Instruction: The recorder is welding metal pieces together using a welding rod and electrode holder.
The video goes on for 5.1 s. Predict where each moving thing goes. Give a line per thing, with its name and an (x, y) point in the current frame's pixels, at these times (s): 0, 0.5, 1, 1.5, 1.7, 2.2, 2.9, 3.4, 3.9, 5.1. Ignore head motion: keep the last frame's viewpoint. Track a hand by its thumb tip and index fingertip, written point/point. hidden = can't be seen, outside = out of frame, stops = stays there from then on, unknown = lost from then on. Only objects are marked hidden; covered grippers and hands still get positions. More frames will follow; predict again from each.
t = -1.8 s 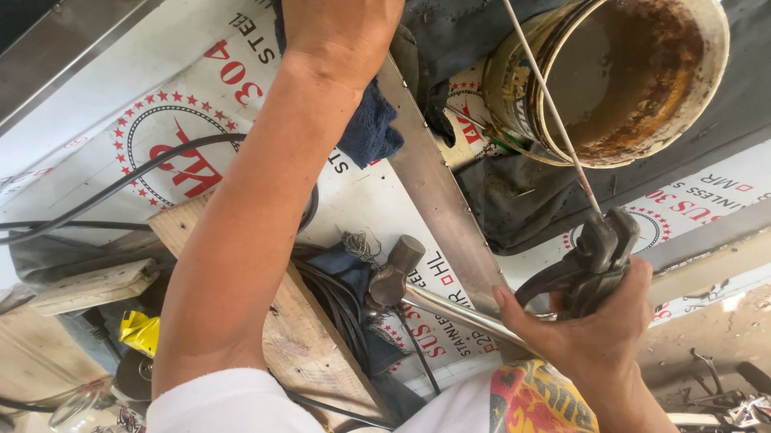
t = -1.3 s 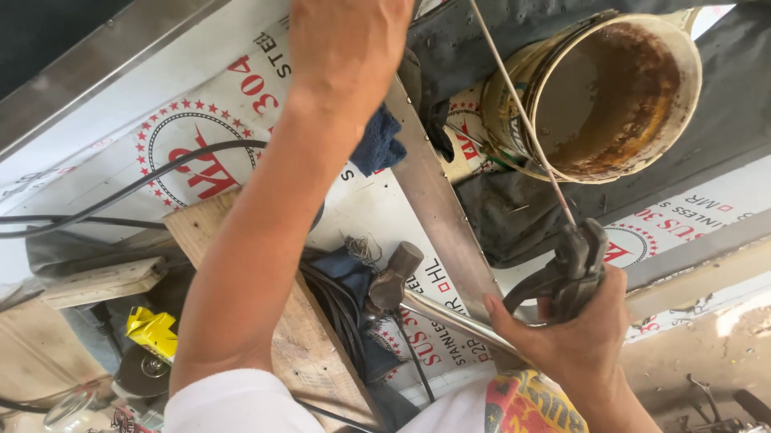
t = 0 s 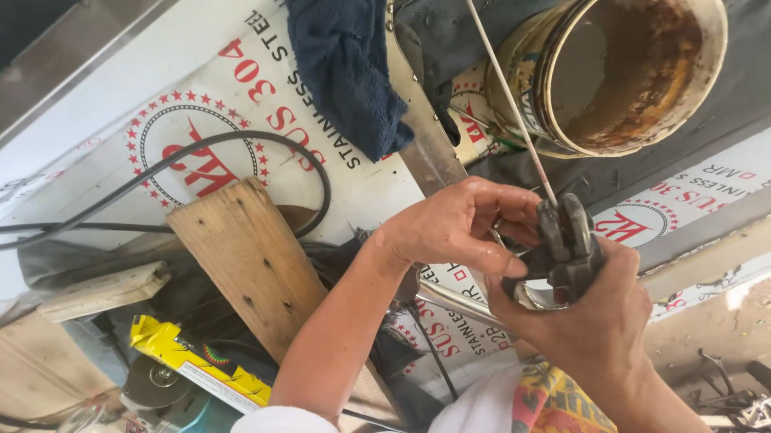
black electrode holder with welding rod: (567, 250) (559, 251) (562, 251) (635, 236) (589, 258) (567, 252) (571, 251) (583, 255) (579, 250) (580, 249)
left hand: (517, 273)/(555, 230) (512, 272)/(553, 229) (513, 273)/(550, 234) (529, 245)/(543, 221) (530, 266)/(560, 224) (525, 265)/(554, 235) (522, 259)/(548, 226) (518, 233)/(542, 222) (529, 255)/(557, 229) (529, 257)/(554, 239)
right hand: (495, 277)/(590, 246) (483, 273)/(573, 240) (485, 276)/(572, 237) (562, 275)/(610, 235) (502, 276)/(592, 253) (488, 272)/(577, 240) (493, 275)/(581, 252) (505, 284)/(582, 249) (500, 271)/(592, 242) (496, 281)/(568, 226)

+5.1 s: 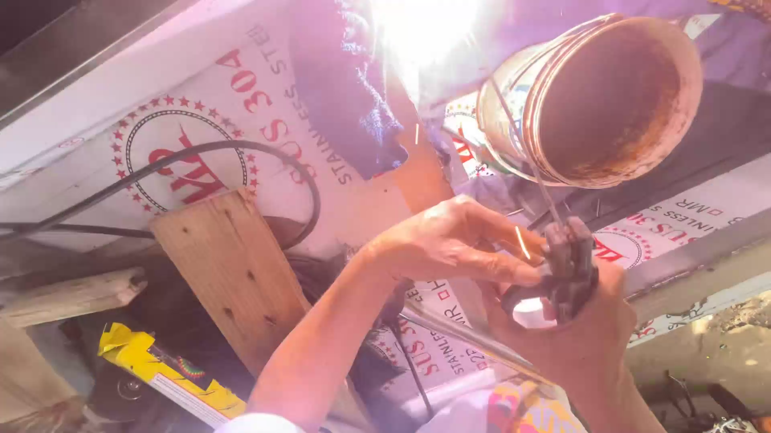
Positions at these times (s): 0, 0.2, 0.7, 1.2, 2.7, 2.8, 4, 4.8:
right hand: (486, 296)/(556, 245) (486, 295)/(572, 269) (486, 289)/(572, 262) (488, 293)/(575, 267) (482, 292)/(565, 263) (483, 291)/(563, 265) (481, 293)/(562, 263) (479, 294)/(558, 254)

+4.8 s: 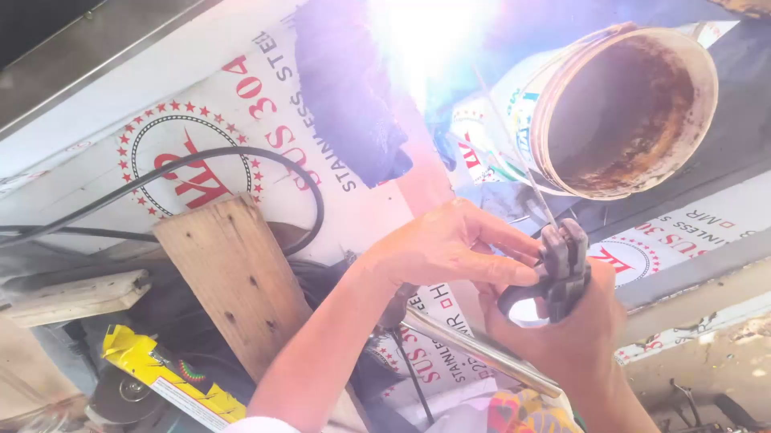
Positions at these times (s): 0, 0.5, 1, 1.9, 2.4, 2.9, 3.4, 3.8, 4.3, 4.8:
right hand: (485, 295)/(566, 257) (485, 292)/(562, 270) (482, 297)/(563, 251) (479, 294)/(559, 262) (484, 292)/(560, 265) (484, 296)/(563, 265) (482, 295)/(560, 254) (487, 296)/(558, 264) (480, 300)/(555, 246) (479, 295)/(551, 246)

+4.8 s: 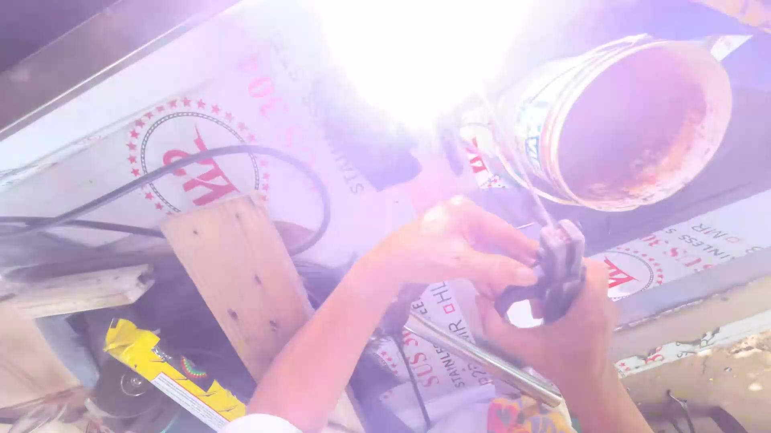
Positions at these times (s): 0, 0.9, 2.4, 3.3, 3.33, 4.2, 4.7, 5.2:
right hand: (484, 299)/(558, 253) (480, 302)/(519, 264) (480, 304)/(554, 254) (480, 301)/(548, 262) stops

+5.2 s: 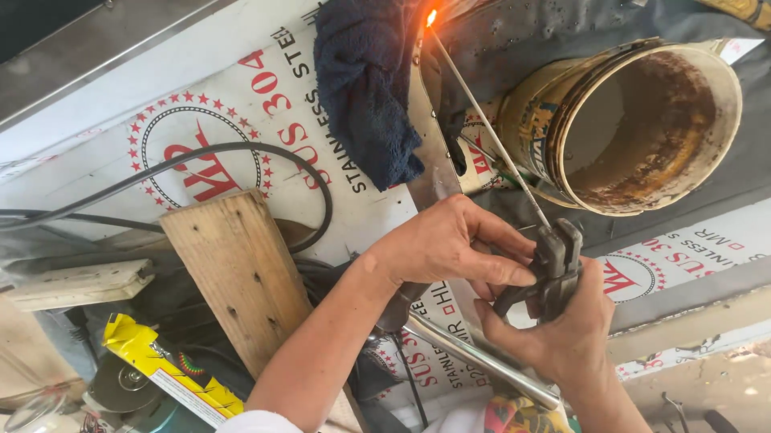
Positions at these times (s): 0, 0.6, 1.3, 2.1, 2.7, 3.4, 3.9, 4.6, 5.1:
black electrode holder with welding rod: (554, 268) (556, 268) (555, 270) (552, 268) (553, 271) (551, 272) (543, 275) (535, 278) (536, 277)
left hand: (518, 277)/(537, 257) (519, 279)/(536, 258) (517, 278)/(535, 258) (515, 279)/(533, 256) (515, 280)/(531, 259) (515, 284)/(529, 261) (501, 296)/(521, 259) (495, 298)/(514, 268) (497, 296)/(510, 265)
right hand: (484, 301)/(550, 263) (486, 302)/(551, 264) (486, 304)/(549, 264) (484, 303)/(547, 264) (486, 309)/(550, 264) (477, 315)/(541, 251) (472, 305)/(536, 267) (472, 313)/(529, 271) (464, 312)/(528, 261)

